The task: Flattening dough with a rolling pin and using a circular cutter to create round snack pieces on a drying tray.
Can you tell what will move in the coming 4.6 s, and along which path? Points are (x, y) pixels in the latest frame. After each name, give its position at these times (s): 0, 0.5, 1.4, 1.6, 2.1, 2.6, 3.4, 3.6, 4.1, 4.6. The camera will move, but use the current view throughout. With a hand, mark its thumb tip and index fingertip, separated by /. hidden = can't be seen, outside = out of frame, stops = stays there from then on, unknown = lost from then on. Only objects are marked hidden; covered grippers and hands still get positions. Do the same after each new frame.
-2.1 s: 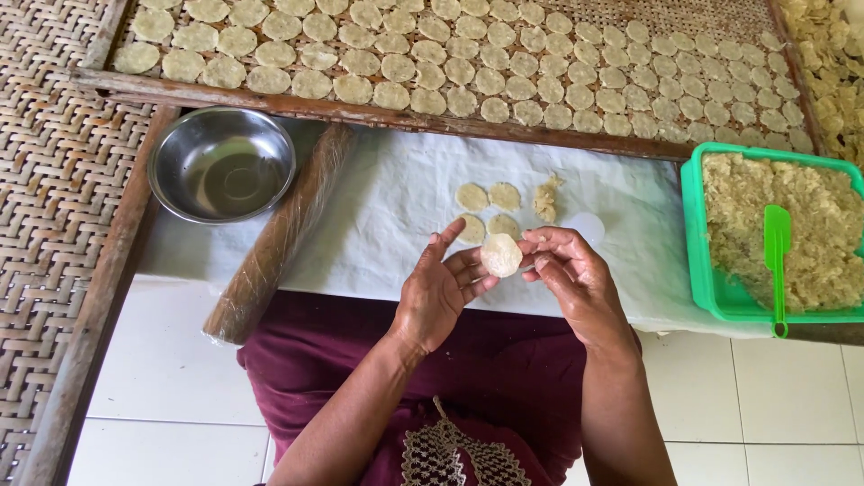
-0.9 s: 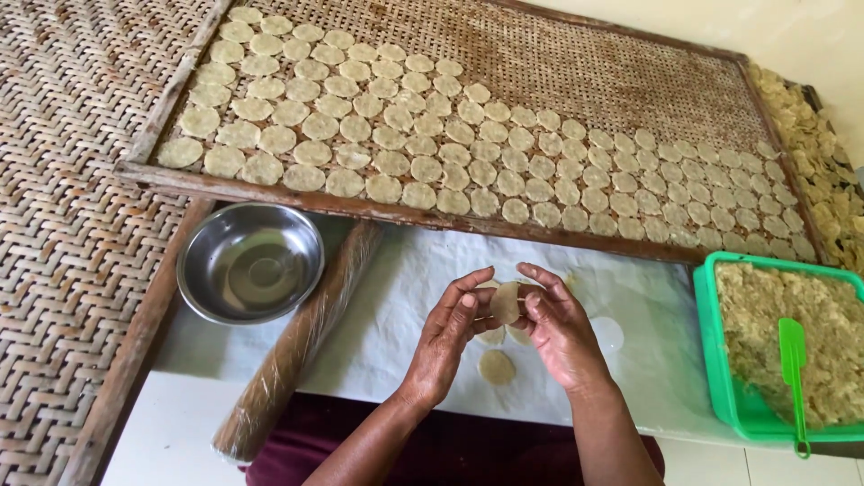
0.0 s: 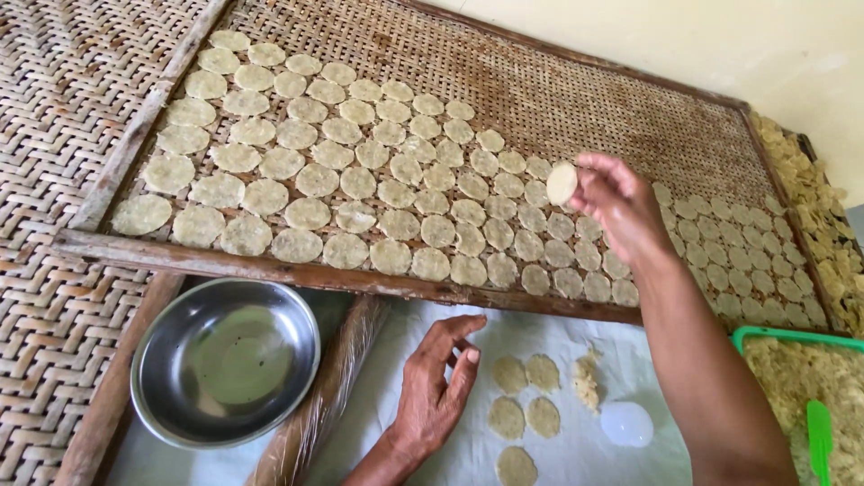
round flat dough piece: (562, 184) (485, 94) (470, 90) (474, 101) (472, 102) (474, 106) (474, 108) (475, 107) (483, 103) (483, 103)
left hand: (475, 348)/(481, 320) (487, 355)/(489, 327) (488, 368)/(488, 339) (488, 368)/(487, 340) (491, 372)/(490, 344) (491, 373)/(489, 346) (493, 379)/(490, 350) (493, 380)/(491, 348) (494, 374)/(492, 346) (483, 366)/(480, 354)
right hand: (582, 179)/(574, 160) (502, 92)/(498, 79) (494, 89)/(491, 76) (495, 100)/(493, 88) (500, 108)/(494, 88) (501, 117)/(493, 94) (509, 116)/(495, 96) (509, 119)/(493, 99) (511, 126)/(491, 100) (581, 160)/(577, 169)

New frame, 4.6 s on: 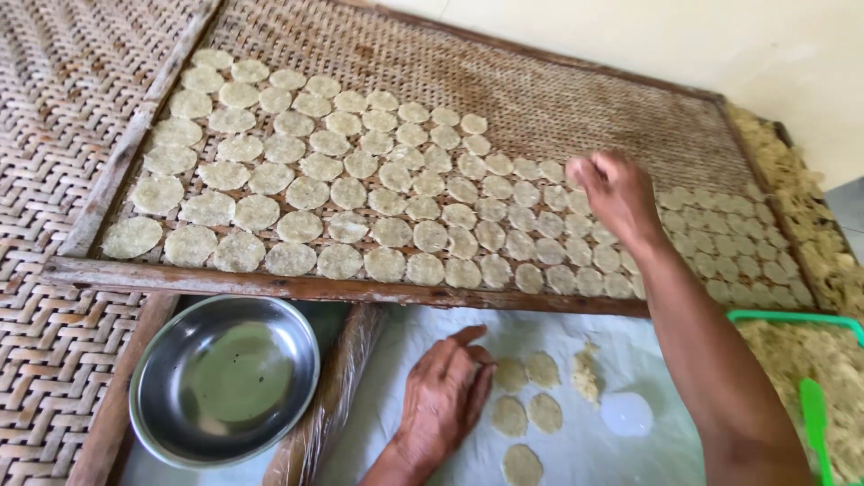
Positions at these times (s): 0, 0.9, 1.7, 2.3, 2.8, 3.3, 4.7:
round flat dough piece: (521, 466) outside (548, 477) (562, 178) (511, 128) (508, 139) (509, 141)
left hand: (492, 369)/(489, 358) (440, 434)/(461, 398) (445, 441)/(475, 413) (416, 440)/(438, 415) unknown
right hand: (577, 164)/(574, 171) (523, 480)/(527, 452) (545, 446)/(529, 411) (579, 172)/(567, 153) (524, 119)/(523, 107) (527, 138)/(522, 121) (530, 143)/(523, 127)

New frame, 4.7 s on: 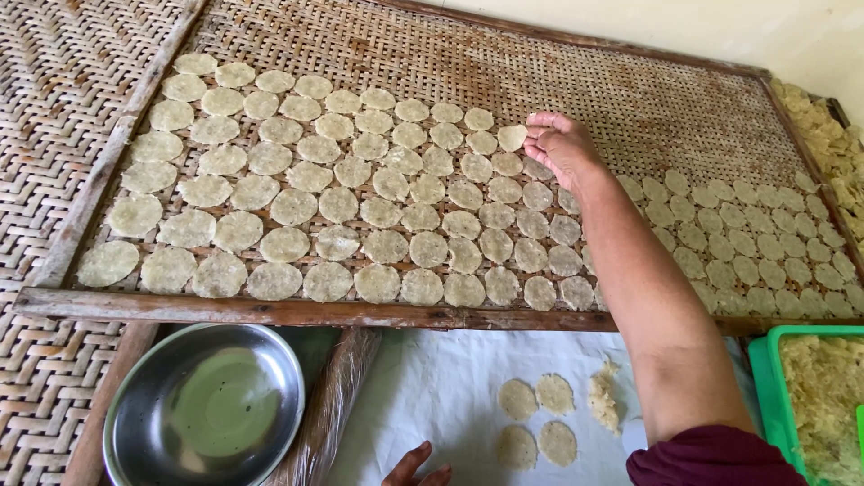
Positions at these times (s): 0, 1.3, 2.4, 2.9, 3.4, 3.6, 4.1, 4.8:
round flat dough piece: (512, 136) (537, 134) stops
round flat dough piece: (517, 447) (517, 447) (549, 453) (541, 427) (548, 473) outside outside (567, 452)
left hand: (435, 471)/(431, 453) outside/(440, 481) (439, 475)/(467, 454) (434, 470)/(462, 453) (448, 470)/(431, 406) (449, 459)/(471, 397) outside/(511, 432) outside/(525, 415)
right hand: (535, 137)/(528, 120) (535, 155)/(524, 123) (532, 454)/(537, 428) (549, 418)/(538, 388) (575, 448)/(554, 414) outside/(564, 459) outside/(596, 445) (586, 440)/(576, 404)

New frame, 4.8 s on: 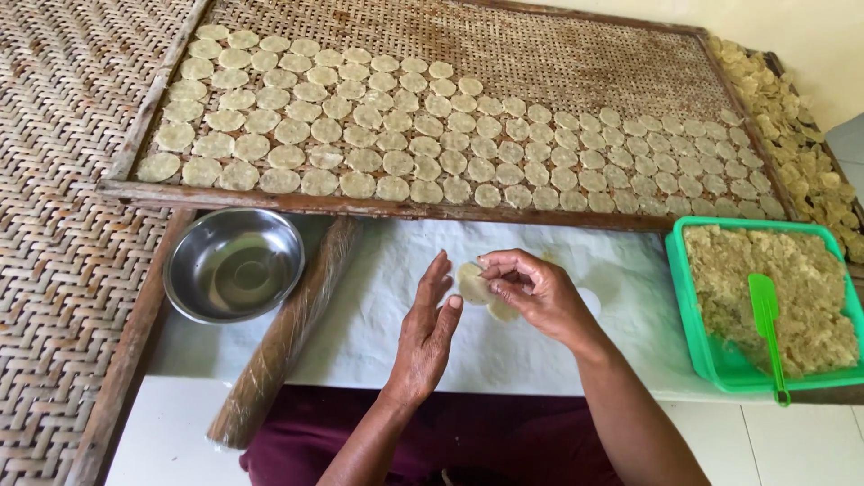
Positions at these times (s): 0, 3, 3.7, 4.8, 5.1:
round flat dough piece: (475, 286) (465, 76) stops
left hand: (457, 297)/(440, 256) (400, 396)/(397, 367) (411, 329)/(416, 304) (416, 335)/(422, 311) (416, 335)/(420, 310)
right hand: (493, 284)/(485, 260) (483, 109)/(474, 89) (515, 321)/(518, 302) (506, 327)/(502, 296) (510, 323)/(500, 295)

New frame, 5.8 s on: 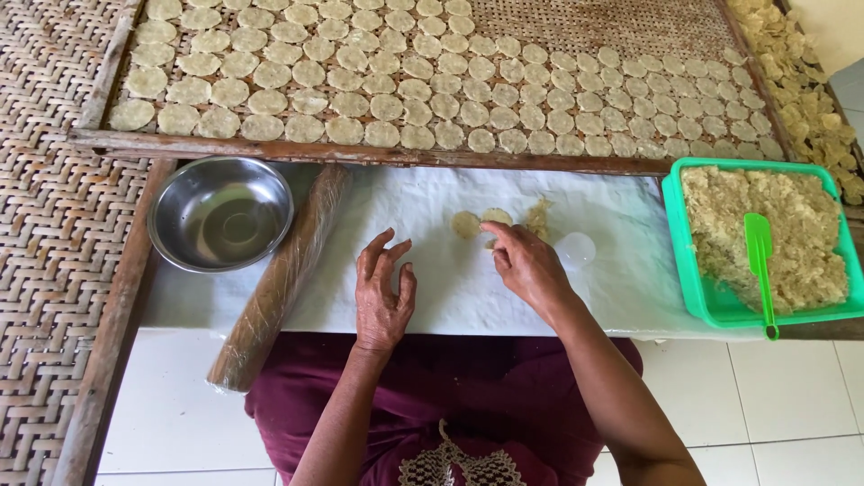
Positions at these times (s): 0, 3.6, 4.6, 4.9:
round flat dough piece: (491, 244) (490, 29) stops
left hand: (406, 268)/(407, 244) (409, 312)/(409, 300) (415, 264)/(416, 242) (415, 266)/(416, 243)
right hand: (496, 253)/(486, 224) (522, 70)/(514, 55) (495, 232)/(501, 216) (504, 216)/(494, 197)

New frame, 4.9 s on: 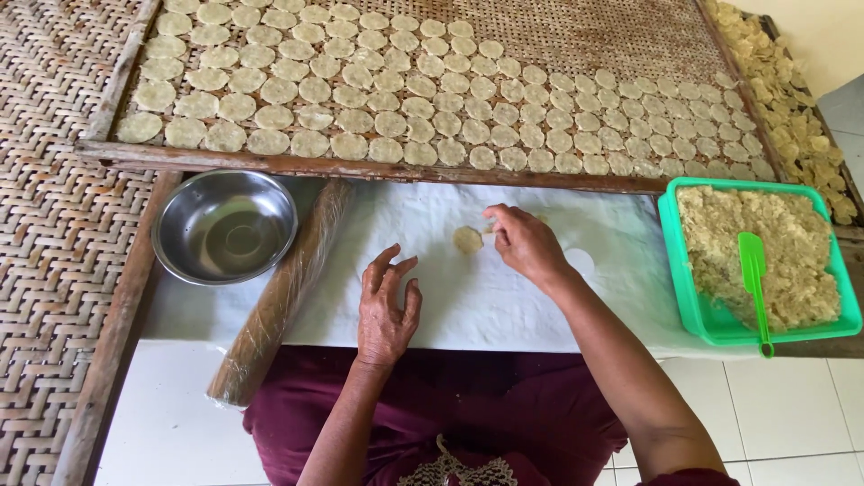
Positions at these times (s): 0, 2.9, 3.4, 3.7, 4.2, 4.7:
round flat dough piece: (491, 227) (481, 37) (480, 37) (484, 31) stops
right hand: (500, 234)/(490, 215) (502, 46)/(496, 28) (507, 50)/(496, 38) (512, 62)/(501, 41) (495, 148)/(497, 135) (470, 256)/(477, 236)

